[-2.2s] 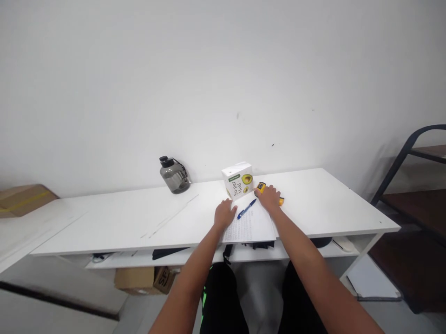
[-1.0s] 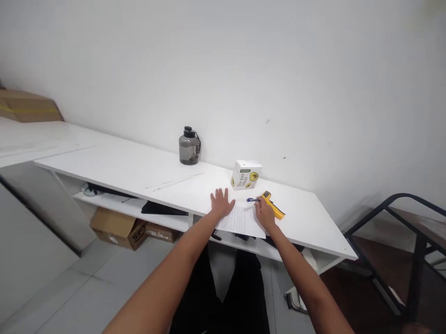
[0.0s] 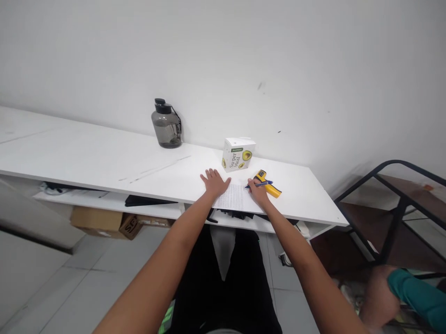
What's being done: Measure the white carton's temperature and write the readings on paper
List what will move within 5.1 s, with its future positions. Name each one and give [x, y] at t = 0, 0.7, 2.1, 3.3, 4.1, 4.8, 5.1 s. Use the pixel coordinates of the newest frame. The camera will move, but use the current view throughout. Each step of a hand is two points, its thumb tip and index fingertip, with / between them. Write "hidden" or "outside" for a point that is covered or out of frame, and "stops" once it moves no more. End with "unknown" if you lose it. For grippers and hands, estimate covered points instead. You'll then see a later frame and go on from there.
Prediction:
blue pen: [259, 185] [259, 186] [264, 185] [263, 185] [262, 185] [259, 185] [251, 190]
right hand: [249, 179]/[250, 188] [247, 183]/[251, 192] [251, 180]/[250, 186] [250, 180]/[250, 188] [250, 181]/[252, 189] [251, 178]/[250, 187] [247, 182]/[244, 181]

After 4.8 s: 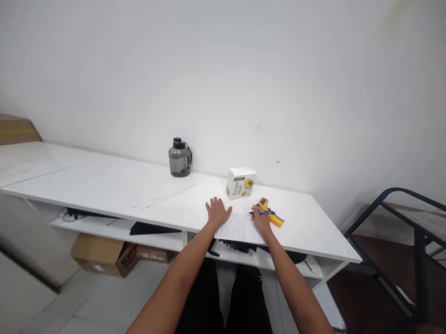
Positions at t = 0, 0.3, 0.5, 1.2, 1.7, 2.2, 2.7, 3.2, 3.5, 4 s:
white carton with avocado print: [240, 183] [240, 183] [240, 183] [240, 183] [242, 181] [242, 179] [231, 172] [237, 176] [241, 180] [241, 180]
yellow infrared thermometer: [269, 212] [269, 212] [269, 212] [275, 207] [262, 183] [257, 183] [250, 187] stops
blue pen: [262, 212] [254, 217] [243, 216] [244, 203] stops
sheet of paper with handwriting: [239, 226] [239, 226] [239, 226] [237, 221] [239, 212] stops
left hand: [230, 207]/[219, 199] [229, 206]/[218, 199] [229, 206]/[217, 199] [235, 201]/[222, 191] [237, 192]/[228, 186] [235, 192]/[228, 186] [227, 180]/[223, 180] unknown
right hand: [254, 205]/[253, 215] [250, 209]/[247, 208] [252, 212]/[249, 203] [267, 208]/[274, 201] [262, 184]/[264, 181] [261, 188]/[258, 184] [259, 190]/[252, 188] stops

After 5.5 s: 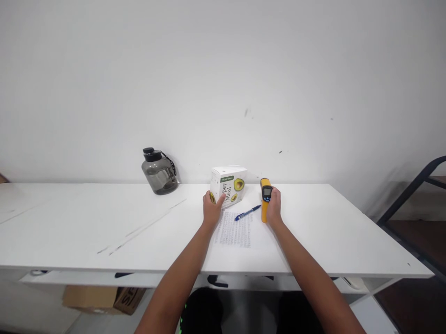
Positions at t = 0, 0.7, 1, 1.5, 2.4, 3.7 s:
yellow infrared thermometer: [266, 197] [264, 190] [265, 195] [277, 201] stops
blue pen: [247, 212] [247, 212] [247, 212] [247, 212] [266, 212] [264, 212]
right hand: [275, 188]/[268, 188] [269, 187]/[268, 187] [262, 192]/[267, 189] [266, 198]/[270, 196] [258, 206]/[259, 215] [258, 208]/[265, 217]

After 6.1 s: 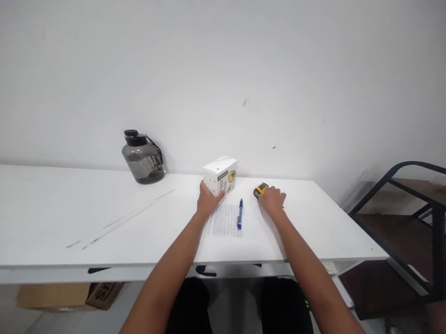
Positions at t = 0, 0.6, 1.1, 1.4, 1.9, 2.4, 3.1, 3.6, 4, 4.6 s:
white carton with avocado print: [220, 176] [218, 174] [218, 172] [228, 176] [228, 177] [230, 177] [219, 176] [214, 176] stops
yellow infrared thermometer: [264, 193] [271, 186] [246, 193] [250, 193] [250, 194] [249, 194] [259, 187] [268, 186] [265, 186] [265, 194]
left hand: [224, 192]/[206, 180] [219, 187]/[210, 182] [220, 188]/[212, 180] [227, 192]/[219, 182] [226, 193]/[214, 180] [227, 194]/[215, 180] [220, 190]/[206, 183] [216, 189]/[200, 184] stops
right hand: [261, 196]/[263, 192] [266, 189]/[268, 187] [252, 201]/[253, 183] [253, 201]/[260, 180] [254, 202]/[259, 181] [254, 202]/[257, 182] [255, 196]/[261, 183] [261, 191]/[265, 188] [261, 195]/[266, 188] [268, 203]/[266, 191]

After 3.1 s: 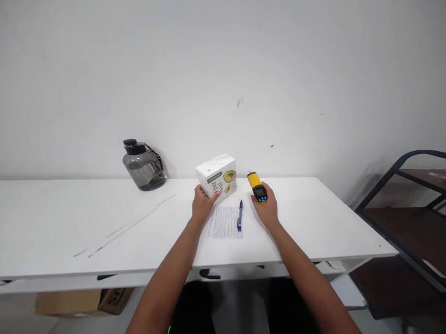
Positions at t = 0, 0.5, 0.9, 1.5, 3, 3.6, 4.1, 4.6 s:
yellow infrared thermometer: [257, 187] [267, 185] [264, 186] [265, 194] [271, 200] stops
blue pen: [240, 215] [240, 215] [240, 215] [240, 215] [255, 188] [257, 205] [257, 207] [254, 206]
right hand: [255, 197]/[260, 183] [260, 191]/[264, 188] [262, 195]/[266, 187] [269, 202]/[267, 191] [256, 194]/[255, 186] [247, 200]/[250, 197] [243, 202]/[245, 210] [242, 208]/[247, 216]

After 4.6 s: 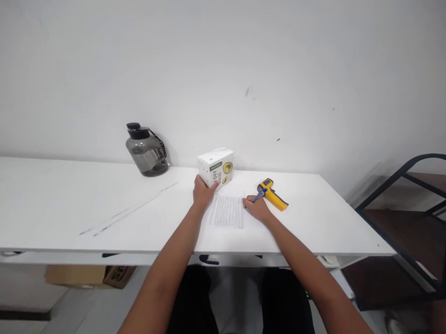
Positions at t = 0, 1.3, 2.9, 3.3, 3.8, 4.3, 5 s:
white carton with avocado print: [216, 169] [217, 169] [215, 168] [216, 158] [217, 172] stops
blue pen: [256, 199] [255, 198] [261, 198] [267, 196] [266, 211] [245, 208] [241, 193]
right hand: [243, 200]/[248, 207] [244, 200]/[247, 207] [245, 193]/[247, 204] [247, 185]/[246, 198] [252, 191]/[251, 197] [252, 198]/[247, 193] [254, 195]/[254, 188]

